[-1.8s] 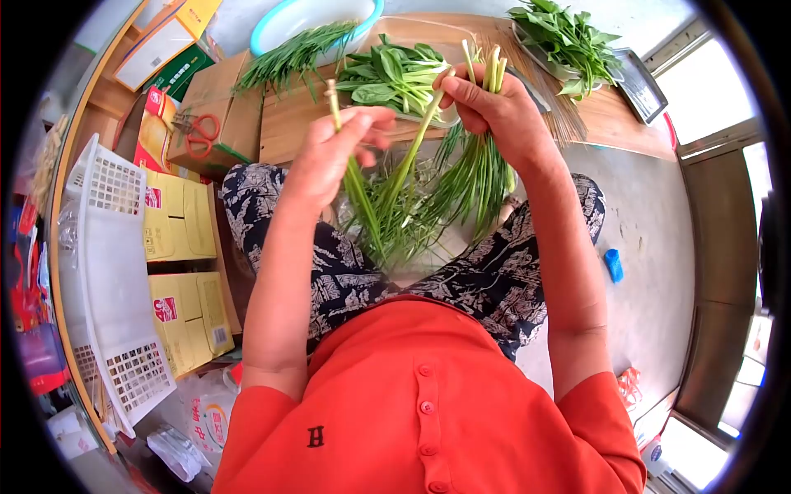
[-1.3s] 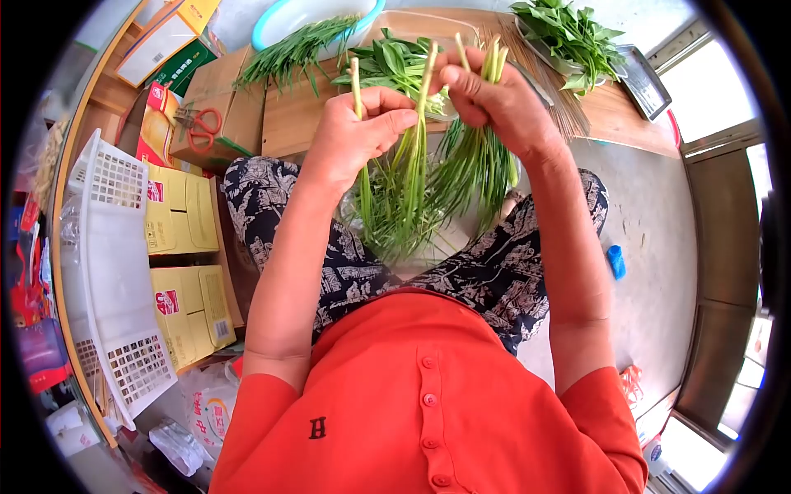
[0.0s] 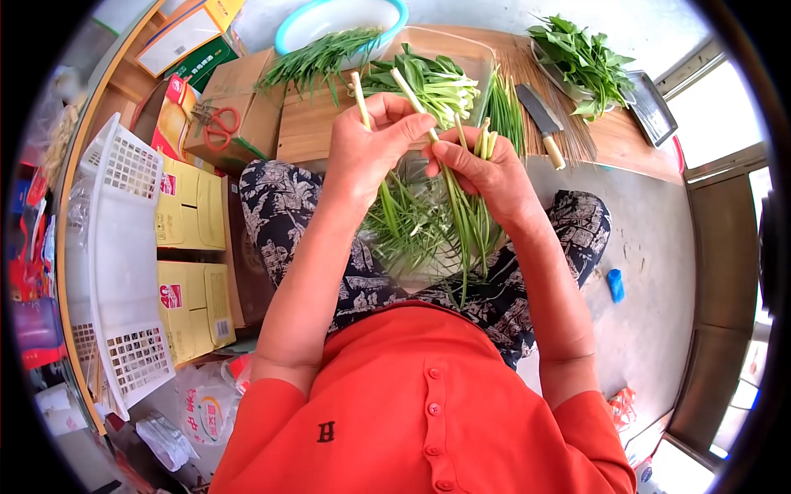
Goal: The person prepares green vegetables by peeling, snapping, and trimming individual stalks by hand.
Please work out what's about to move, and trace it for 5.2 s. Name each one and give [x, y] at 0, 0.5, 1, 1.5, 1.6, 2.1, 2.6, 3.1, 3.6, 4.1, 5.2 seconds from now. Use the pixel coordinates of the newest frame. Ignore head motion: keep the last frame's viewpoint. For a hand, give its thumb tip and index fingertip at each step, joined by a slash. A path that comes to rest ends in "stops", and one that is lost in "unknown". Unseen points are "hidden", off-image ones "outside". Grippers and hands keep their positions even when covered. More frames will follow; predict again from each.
bunch of green chives: [475, 198] [465, 203] [464, 196] [455, 206] [453, 207] [464, 203] [457, 194] [461, 181] [469, 173] [478, 179] [471, 194]
single chive stalk: [376, 161] [372, 160] [375, 144] [376, 169] [369, 170] [356, 148] [365, 153] [386, 160] [382, 175] [407, 173] [442, 144]
left hand: [432, 118]/[424, 113] [416, 114]/[421, 117] [415, 122]/[416, 127] [417, 111]/[424, 108] [413, 113]/[416, 115] [402, 109]/[400, 124] [423, 138]/[414, 128] [438, 154]/[439, 151] [428, 131]/[436, 142] [454, 153]/[453, 157] [426, 120]/[421, 120]
right hand: [440, 145]/[430, 153] [438, 143]/[424, 152] [434, 144]/[424, 150] [437, 138]/[418, 154] [437, 140]/[418, 156] [430, 141]/[421, 153] [446, 122]/[444, 128] [475, 91]/[461, 99] [473, 97]/[466, 115] [439, 116]/[436, 123] [436, 133]/[441, 137]

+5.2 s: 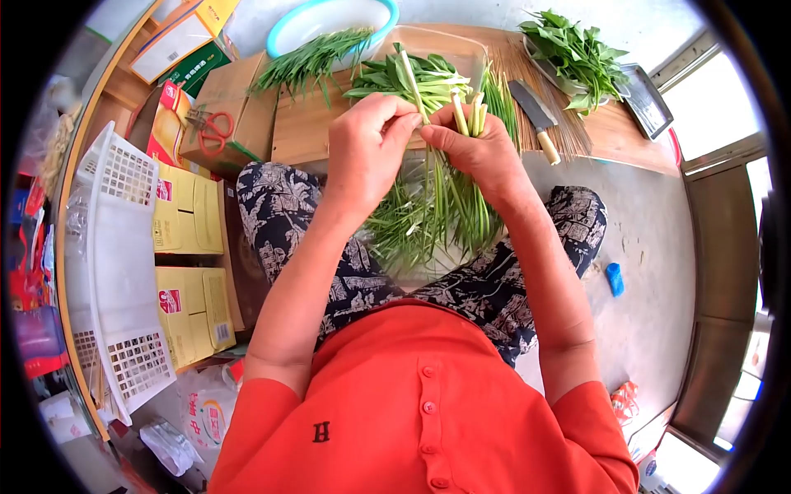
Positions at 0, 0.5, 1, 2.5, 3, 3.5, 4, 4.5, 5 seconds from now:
bunch of green chives: [462, 191] [466, 193] [454, 199] [446, 191] [456, 148] [448, 159] [456, 145] [479, 126] [491, 116]
single chive stalk: [431, 142] [453, 147] [429, 147] hidden hidden hidden hidden hidden hidden
left hand: [415, 119]/[410, 119] [365, 116]/[359, 100] [406, 110]/[409, 111] [417, 110]/[427, 99] [366, 91]/[377, 97] [440, 96]/[445, 96] [367, 109]/[381, 117] [435, 170]/[439, 177] [346, 135]/[365, 140]
right hand: [425, 131]/[431, 135] [452, 125]/[450, 131] [429, 131]/[417, 139] [412, 127]/[400, 144] [539, 53]/[511, 42] [540, 59]/[513, 48] [576, 74]/[570, 61] [591, 78]/[584, 66] [615, 78]/[610, 69]

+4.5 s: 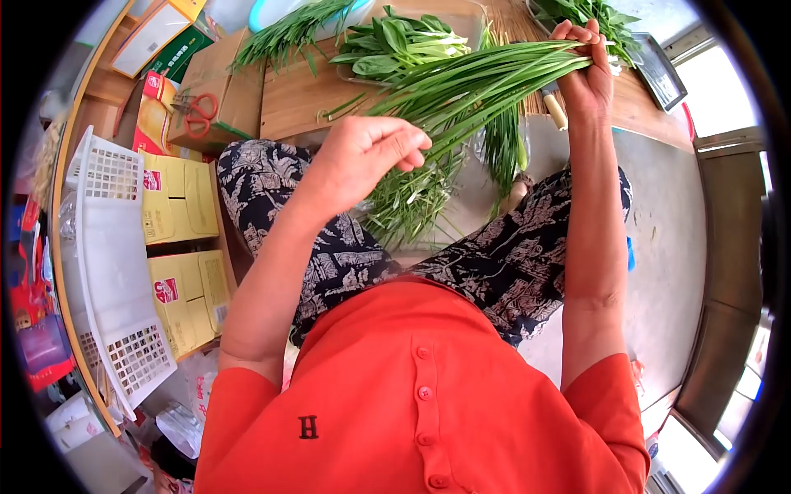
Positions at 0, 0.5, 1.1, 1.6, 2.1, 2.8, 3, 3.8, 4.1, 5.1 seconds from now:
bunch of green chives: [476, 86] [490, 75] [491, 67] [495, 71] [502, 75] [527, 92] [530, 101] [523, 119] stops
left hand: [418, 137]/[426, 144] [315, 105]/[338, 108] [399, 112]/[400, 111] [407, 112]/[407, 112] [424, 123]/[422, 120] [350, 129]/[359, 134] [356, 145]/[365, 146] [406, 113]/[423, 123] [413, 118]/[430, 143] [371, 145]/[353, 123]
right hand: [602, 35]/[593, 22] [629, 39]/[623, 28] [630, 36]/[624, 21] [626, 40]/[622, 26] [631, 47]/[628, 35] [648, 59]/[649, 59] [652, 67]/[654, 63] [652, 67]/[647, 57] [646, 64]/[644, 57] [643, 65]/[635, 62]

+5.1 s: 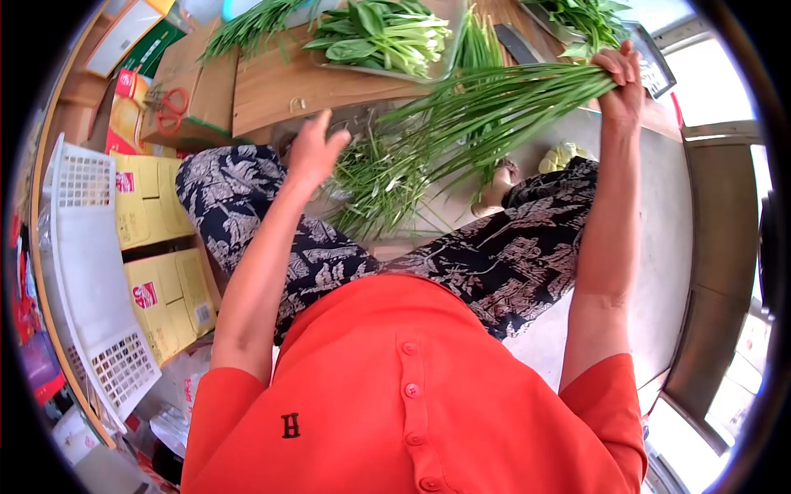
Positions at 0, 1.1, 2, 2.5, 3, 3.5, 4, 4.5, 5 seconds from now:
bunch of green chives: [509, 105] [481, 75] [487, 63] [481, 70] [511, 95] [493, 112] [483, 116] [510, 99] [479, 94]
left hand: [345, 133]/[327, 111] [328, 174]/[332, 168] [288, 85]/[328, 109] [368, 117]/[367, 136] [275, 94]/[292, 100] [370, 95]/[382, 126] [381, 117]/[385, 109] [329, 97]/[335, 97] [369, 130]/[390, 163]
right hand: [641, 53]/[633, 49] [653, 27]/[650, 40] [637, 30]/[640, 41] [642, 32]/[644, 44] [664, 42]/[667, 57] [647, 18]/[654, 35] [649, 19]/[658, 37] [657, 30]/[664, 46] [645, 23]/[649, 37]

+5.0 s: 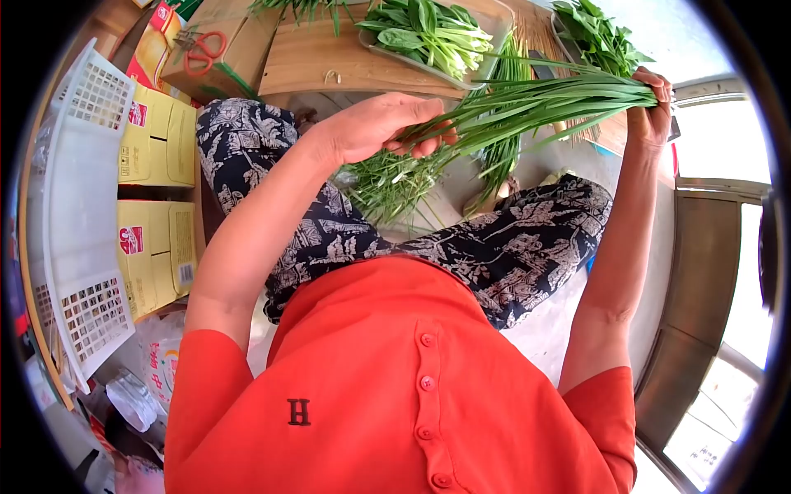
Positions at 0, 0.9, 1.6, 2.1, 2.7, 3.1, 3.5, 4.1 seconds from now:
bunch of green chives: [531, 105] [540, 95] [544, 109] [550, 104] [535, 85] [538, 75] [540, 92] [563, 93]
left hand: [445, 107]/[449, 142] [461, 118]/[476, 135] [460, 134]/[473, 174] [463, 151]/[461, 187] [341, 106]/[354, 127] [457, 112]/[463, 135] [416, 78]/[425, 98] [458, 133]/[460, 164]
right hand: [669, 81]/[669, 93] [666, 80]/[666, 94] [665, 89]/[662, 105] [665, 86]/[666, 101] [670, 69]/[668, 78] [688, 55]/[688, 72] [685, 66]/[683, 83] [689, 83]/[685, 100]

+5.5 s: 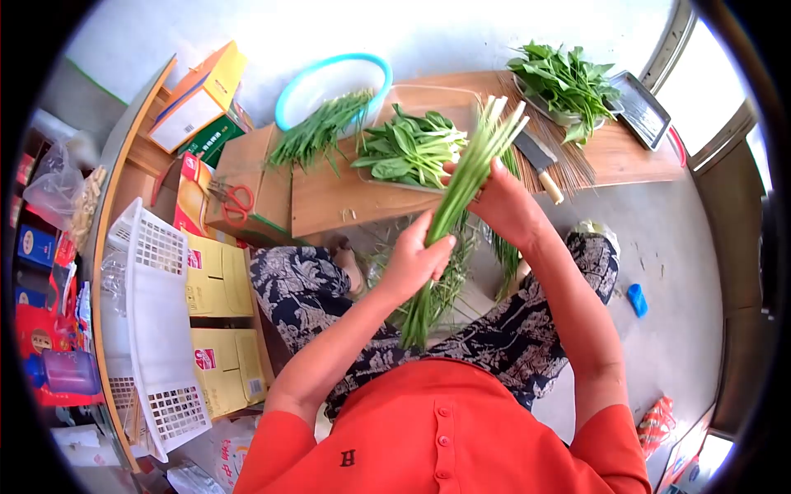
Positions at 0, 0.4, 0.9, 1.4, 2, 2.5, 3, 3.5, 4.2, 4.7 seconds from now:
bunch of green chives: [460, 195] [300, 123] [334, 126] [322, 126] stops
bunch of green chives: hidden hidden hidden hidden [498, 186] [506, 174] [517, 174] [522, 160] [469, 137] [416, 183]
left hand: [454, 244]/[453, 210] [320, 104]/[318, 99] [336, 107]/[321, 96] [366, 169]/[368, 153] [405, 204]/[410, 201] [411, 213]/[415, 208] [438, 170]/[439, 163] [495, 100]/[482, 105] [443, 74]/[447, 88] [406, 122]/[418, 135]
right hand: [498, 158]/[462, 156] [515, 174]/[495, 174] [511, 175]/[496, 176] [527, 151]/[522, 151] [478, 138]/[495, 138] [499, 129]/[498, 134] [516, 117]/[512, 122] [514, 123]/[510, 129] [499, 154]/[492, 155] [479, 131]/[470, 135]

